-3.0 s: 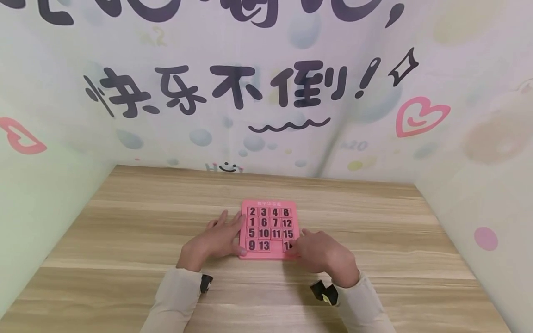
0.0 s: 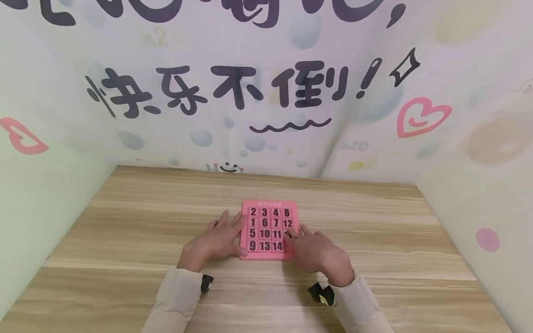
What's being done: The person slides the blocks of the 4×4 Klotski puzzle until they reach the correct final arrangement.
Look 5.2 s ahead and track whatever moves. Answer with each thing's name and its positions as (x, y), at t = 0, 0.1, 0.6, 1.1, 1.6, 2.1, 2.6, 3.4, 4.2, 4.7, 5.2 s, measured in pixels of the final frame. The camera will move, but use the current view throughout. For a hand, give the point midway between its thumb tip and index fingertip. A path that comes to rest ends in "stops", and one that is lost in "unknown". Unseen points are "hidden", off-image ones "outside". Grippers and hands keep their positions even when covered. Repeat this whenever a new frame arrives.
pink number 15 tile: (289, 235) (289, 235) (289, 237) (290, 241) (289, 244) stops
right hand: (286, 244) (286, 245) (285, 247) (286, 248) (286, 252) (287, 257) (290, 261) (286, 244) (283, 235) (283, 235) (287, 242)

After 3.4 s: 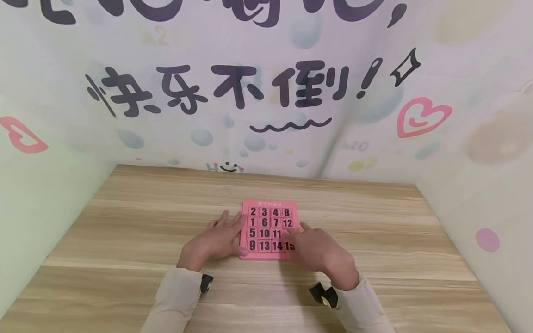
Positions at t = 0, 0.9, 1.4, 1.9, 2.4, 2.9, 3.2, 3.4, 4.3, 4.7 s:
pink number 12 tile: (287, 223) (288, 223) (288, 226) (288, 229) (289, 233) stops
right hand: (286, 244) (283, 235) (283, 235) (287, 242) (288, 245) (290, 248) (290, 248) (289, 246) (284, 224) (280, 215)

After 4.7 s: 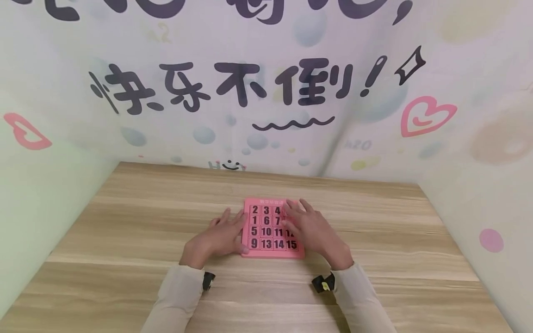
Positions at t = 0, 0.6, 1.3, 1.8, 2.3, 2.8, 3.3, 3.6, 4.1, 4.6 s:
right hand: (282, 214) (282, 221) (283, 225) (284, 227) (284, 228) (285, 227) (287, 228) (286, 229) (286, 229) (283, 219)

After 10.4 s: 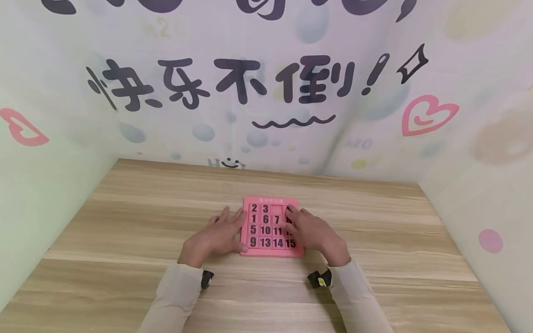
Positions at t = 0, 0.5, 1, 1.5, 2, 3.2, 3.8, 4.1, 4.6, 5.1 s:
right hand: (282, 218) (282, 218) (270, 218) (262, 220) (257, 220) unknown

